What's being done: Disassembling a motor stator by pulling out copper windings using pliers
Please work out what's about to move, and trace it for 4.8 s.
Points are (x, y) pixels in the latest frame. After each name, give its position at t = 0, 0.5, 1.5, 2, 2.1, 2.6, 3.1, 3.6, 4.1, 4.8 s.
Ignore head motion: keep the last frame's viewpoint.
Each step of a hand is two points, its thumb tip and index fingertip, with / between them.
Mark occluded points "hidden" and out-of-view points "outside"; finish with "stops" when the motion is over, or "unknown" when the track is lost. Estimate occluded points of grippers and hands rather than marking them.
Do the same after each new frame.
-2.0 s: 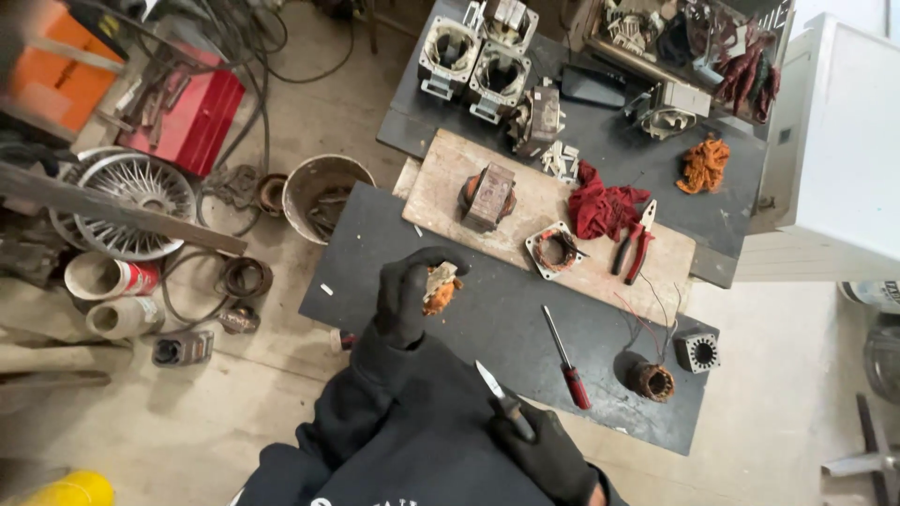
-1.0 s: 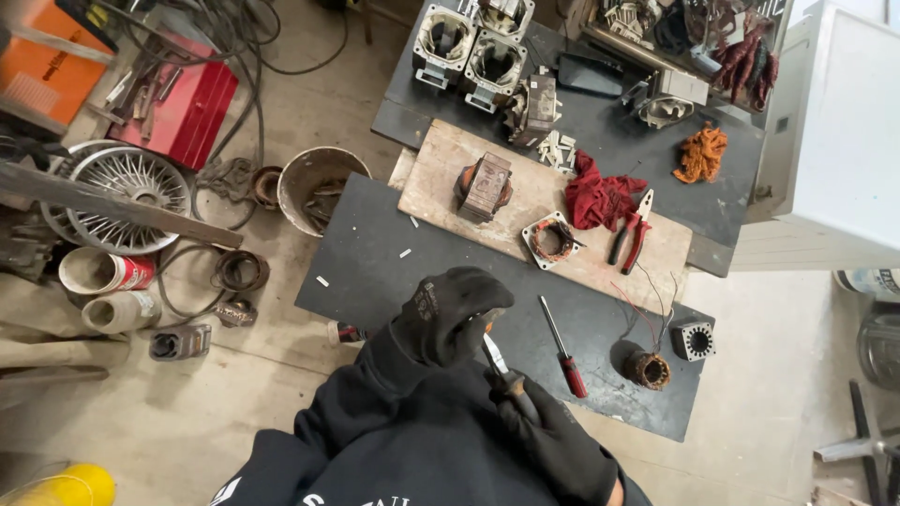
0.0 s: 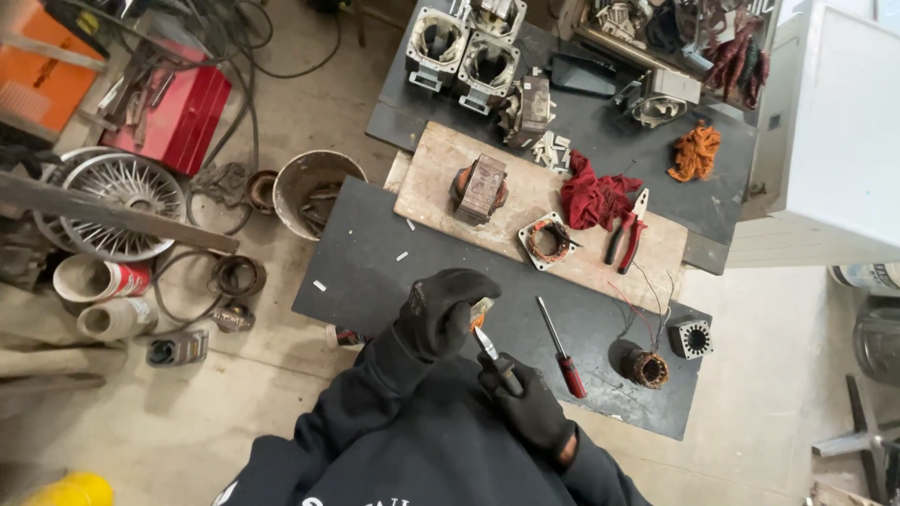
small stator with orange copper windings: (480, 312) (465, 305) (478, 323) (471, 319) (471, 318) (473, 312) (459, 272) (442, 281) stops
grey-handled cutting pliers: (498, 364) (500, 365) (504, 371) (492, 367) (490, 367) (494, 362) (475, 308) (455, 318) stops
left hand: (470, 306)/(496, 291) (449, 282)/(489, 289) (482, 320)/(503, 300) (467, 313)/(490, 297) (457, 306)/(492, 300) (461, 294)/(496, 295) (476, 266)/(468, 248) (436, 255)/(450, 263) (434, 261)/(445, 274) (446, 252)/(443, 260)
right hand: (495, 385)/(479, 363) (499, 380)/(478, 370) (498, 393)/(486, 377) (485, 387)/(480, 373) (484, 387)/(481, 380) (495, 376)/(476, 369) (471, 320)/(474, 316) (452, 331)/(464, 317) (447, 338)/(462, 308) (450, 335)/(462, 319)

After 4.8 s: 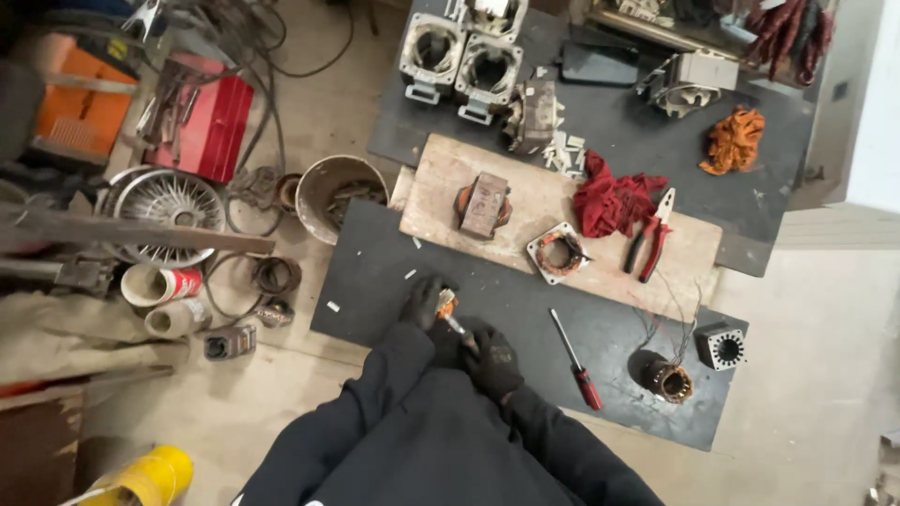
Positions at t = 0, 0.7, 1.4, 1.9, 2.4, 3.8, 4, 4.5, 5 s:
small stator with orange copper windings: (446, 302) (441, 310) (470, 379) (471, 366) (472, 364) (467, 374) (468, 377) (465, 365) (454, 391)
grey-handled cutting pliers: (465, 337) (511, 354) (505, 438) (503, 431) (505, 423) (497, 424) (495, 420) (493, 405) (489, 380)
left hand: (452, 275)/(452, 279) (455, 320)/(452, 294) (479, 359)/(473, 346) (463, 348)/(459, 330) (455, 348)/(465, 330) (461, 349)/(470, 344) (470, 351)/(470, 346) (470, 352)/(467, 338) (476, 379)/(464, 364)
right hand: (461, 354)/(473, 336) (506, 374)/(501, 365) (507, 479)/(491, 426) (503, 469)/(485, 417) (505, 458)/(485, 418) (504, 458)/(488, 428) (499, 447)/(485, 412) (481, 433)/(478, 426) (487, 410)/(478, 380)

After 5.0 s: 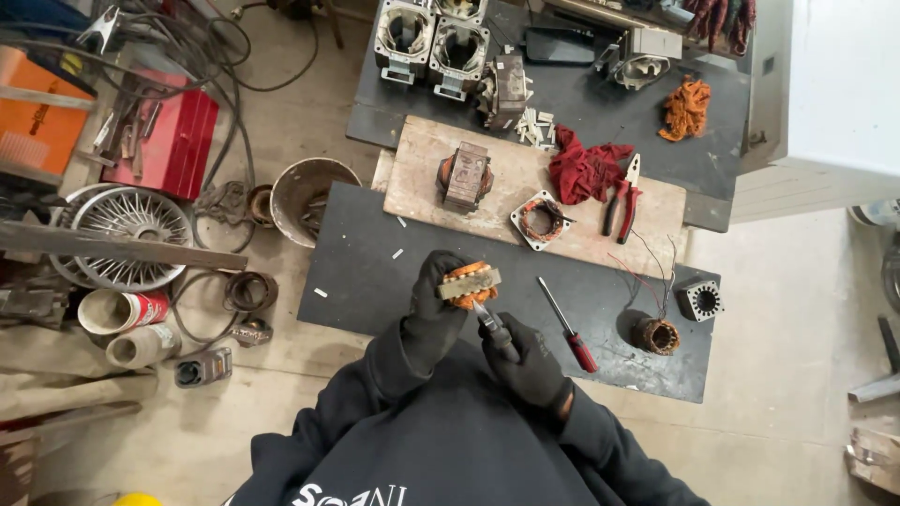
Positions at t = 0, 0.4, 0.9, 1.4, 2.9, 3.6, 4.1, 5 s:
small stator with orange copper windings: (468, 284) (471, 276) (463, 279) (431, 277) (423, 266) (423, 266) (440, 289) (477, 355)
grey-handled cutting pliers: (491, 323) (498, 339) (495, 331) (456, 309) (445, 308) (450, 298) (486, 314) (557, 388)
left hand: (483, 296)/(470, 285) (475, 283)/(460, 274) (471, 283)/(464, 274) (437, 291)/(426, 266) (504, 345)/(498, 332) (459, 259)/(446, 247) (445, 304)/(446, 259) (496, 371)/(499, 318)
right hand: (491, 353)/(480, 325) (491, 371)/(476, 341) (476, 351)/(488, 342) (454, 330)/(464, 312) (447, 327)/(456, 304) (453, 320)/(462, 300) (475, 342)/(483, 312) (571, 422)/(542, 381)

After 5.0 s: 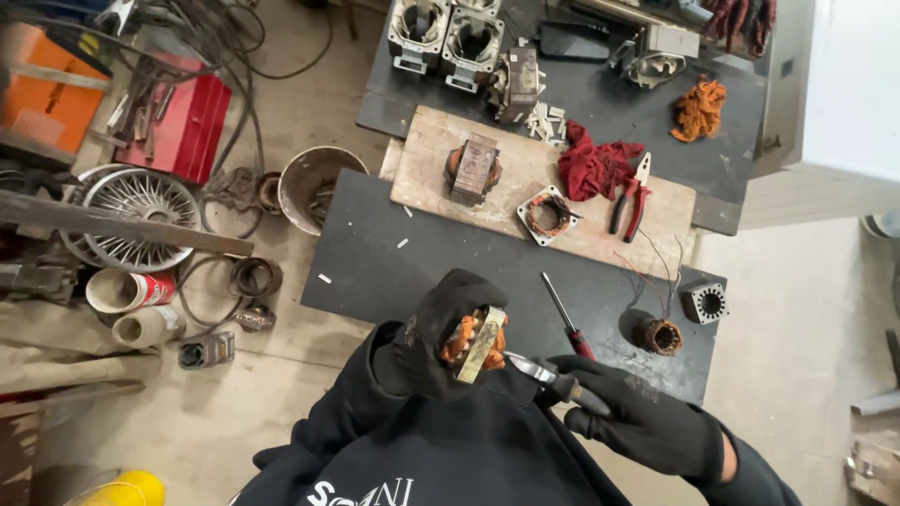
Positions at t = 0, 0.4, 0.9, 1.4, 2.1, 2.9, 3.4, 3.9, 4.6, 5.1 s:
small stator with orange copper windings: (477, 344) (478, 344) (477, 345) (450, 322) (460, 339) (457, 326) (465, 331) (465, 324) (436, 309) (452, 340)
grey-handled cutting pliers: (554, 381) (553, 379) (555, 376) (534, 382) (535, 365) (515, 361) (525, 360) (518, 353) (511, 354) (513, 376)
left hand: (494, 360)/(500, 308) (489, 356)/(505, 303) (474, 366)/(504, 303) (476, 347)/(465, 285) (466, 352)/(482, 296) (483, 345)/(476, 297) (480, 337)/(482, 302) (476, 331)/(480, 289) (458, 328)/(454, 276) (453, 344)/(473, 310)
right hand: (566, 415)/(539, 373) (566, 415)/(554, 395) (563, 415)/(570, 404) (543, 402)/(546, 399) (544, 399)/(531, 371) (500, 376)/(508, 380) (513, 367)/(523, 374) (507, 370)/(513, 371) (511, 367)/(505, 355) (516, 398)/(497, 349)

